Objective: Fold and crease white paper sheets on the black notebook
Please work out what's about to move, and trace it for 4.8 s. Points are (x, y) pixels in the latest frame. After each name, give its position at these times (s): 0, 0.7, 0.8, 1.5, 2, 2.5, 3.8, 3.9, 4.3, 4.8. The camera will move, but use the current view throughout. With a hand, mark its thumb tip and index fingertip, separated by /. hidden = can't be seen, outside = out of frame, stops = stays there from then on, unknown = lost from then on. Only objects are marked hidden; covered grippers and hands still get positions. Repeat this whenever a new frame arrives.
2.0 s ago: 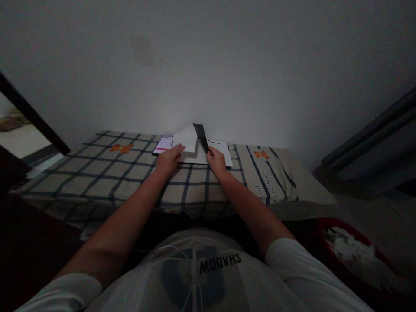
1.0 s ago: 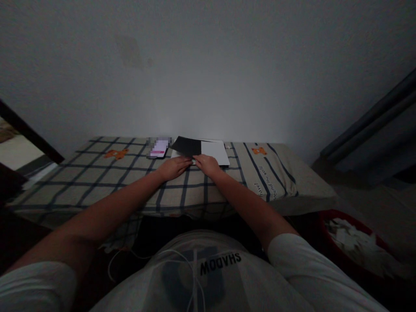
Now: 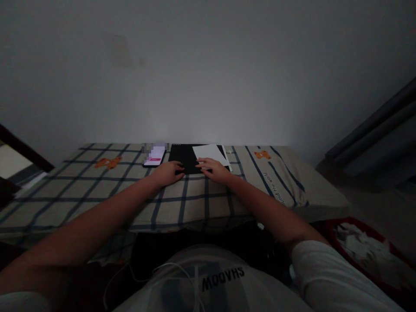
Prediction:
white paper sheet: (210, 155) (208, 155) (208, 154) (202, 152) (203, 154) (201, 147) (201, 144) (202, 143) (198, 143) (196, 144)
left hand: (184, 174)/(184, 171) (197, 160)/(197, 159) (199, 167)/(201, 161) (192, 153)/(191, 158) (192, 153)/(192, 150) (186, 148)/(182, 137) (190, 150)/(192, 148) (191, 150)/(193, 149) (186, 148)/(186, 148) (184, 147)/(184, 147)
right hand: (202, 170)/(195, 167) (206, 174)/(202, 163) (206, 173)/(202, 163) (216, 154)/(215, 155) (215, 154)/(213, 150) (215, 153)/(216, 154) (215, 152)/(215, 152) (215, 151)/(216, 152) (217, 151)/(215, 148) (215, 159)/(207, 156)

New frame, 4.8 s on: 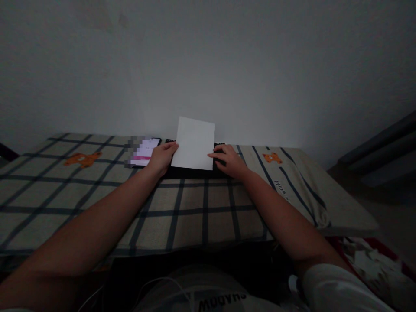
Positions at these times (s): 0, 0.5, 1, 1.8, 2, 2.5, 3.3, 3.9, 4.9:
white paper sheet: (194, 144) (196, 149) (200, 150) (206, 163) (207, 163) (208, 169) stops
left hand: (179, 145)/(180, 144) (186, 147)/(189, 143) (197, 156)/(190, 136) (189, 145)/(187, 138) (194, 151)/(194, 146) (194, 153)/(195, 151) (189, 150)/(190, 150) (183, 144)/(185, 145) (186, 147)/(186, 147)
right hand: (216, 162)/(208, 157) (211, 163)/(210, 165) (213, 155)/(211, 155) (209, 155)/(211, 155) (211, 155)/(212, 154) stops

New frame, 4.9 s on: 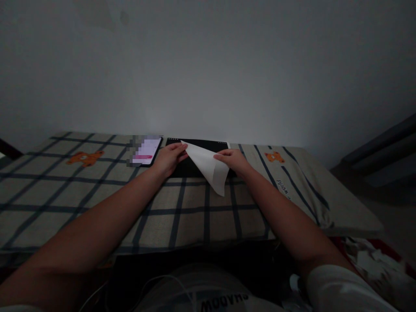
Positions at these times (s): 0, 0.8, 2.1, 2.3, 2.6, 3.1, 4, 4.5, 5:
white paper sheet: (209, 166) (209, 166) (209, 166) (209, 166) (209, 166) (210, 167) (205, 174) (206, 174) (201, 174)
left hand: (188, 146)/(188, 146) (186, 144)/(186, 145) (186, 144)/(187, 143) (191, 148)/(191, 150) (190, 148)/(190, 150) (190, 149)/(189, 150) (190, 147)/(189, 143) (204, 168)/(209, 165) (198, 161)/(204, 162)
right hand: (214, 157)/(215, 156) (214, 157)/(214, 157) (214, 157)/(214, 156) (214, 157)/(215, 156) (214, 156)/(214, 156) (215, 156)/(214, 157) (211, 162)/(210, 162) (214, 160)/(213, 161) (210, 164)/(211, 165)

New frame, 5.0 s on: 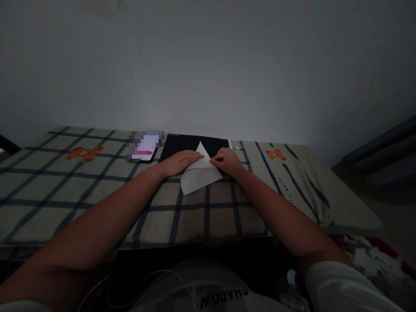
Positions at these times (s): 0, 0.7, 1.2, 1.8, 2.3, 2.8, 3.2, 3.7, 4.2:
left hand: (198, 158)/(204, 159) (200, 165)/(206, 161) (202, 166)/(206, 161) (202, 166)/(207, 161) (202, 166)/(207, 162) (203, 167)/(207, 155) stops
right hand: (211, 161)/(211, 162) (215, 163)/(213, 163) (216, 167)/(216, 168) (215, 170)/(218, 170) (213, 158)/(209, 157) (210, 160)/(204, 158) (208, 158)/(205, 157) (206, 155)/(203, 155) (205, 155)/(201, 150)

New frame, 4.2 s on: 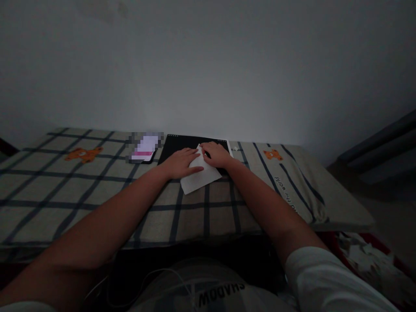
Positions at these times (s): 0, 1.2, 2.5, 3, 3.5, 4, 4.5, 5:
left hand: (202, 170)/(201, 155) (200, 163)/(202, 155) (197, 168)/(201, 156) (198, 168)/(200, 155) (197, 171)/(200, 157) (197, 171)/(199, 155) (197, 163)/(200, 149) (202, 140)/(201, 144)
right hand: (204, 156)/(200, 151) (207, 157)/(202, 152) (206, 158)/(201, 154) (206, 157)/(198, 148) (206, 157)/(198, 148) (205, 154)/(204, 149) (205, 151)/(203, 145) (206, 148)/(205, 138)

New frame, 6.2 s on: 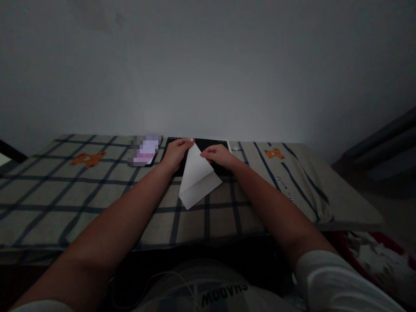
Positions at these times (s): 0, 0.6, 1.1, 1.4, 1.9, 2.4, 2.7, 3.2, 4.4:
white paper sheet: (198, 176) (202, 175) (200, 170) (200, 167) (198, 163) (199, 162) (202, 161) (203, 160) (201, 158)
left hand: (195, 142)/(194, 143) (190, 140)/(191, 142) (198, 147)/(196, 150) (196, 144)/(193, 147) (196, 146)/(192, 148) (195, 149)/(193, 150) (195, 148)/(195, 149) (195, 150)/(196, 149) (193, 152)/(193, 152)
right hand: (201, 155)/(201, 157) (201, 155)/(201, 157) (204, 150)/(203, 152) (205, 153)/(204, 155) (207, 153)/(206, 154) (209, 152)/(208, 153) (210, 151)/(209, 152) (210, 151)/(209, 151) (212, 147)/(211, 150)

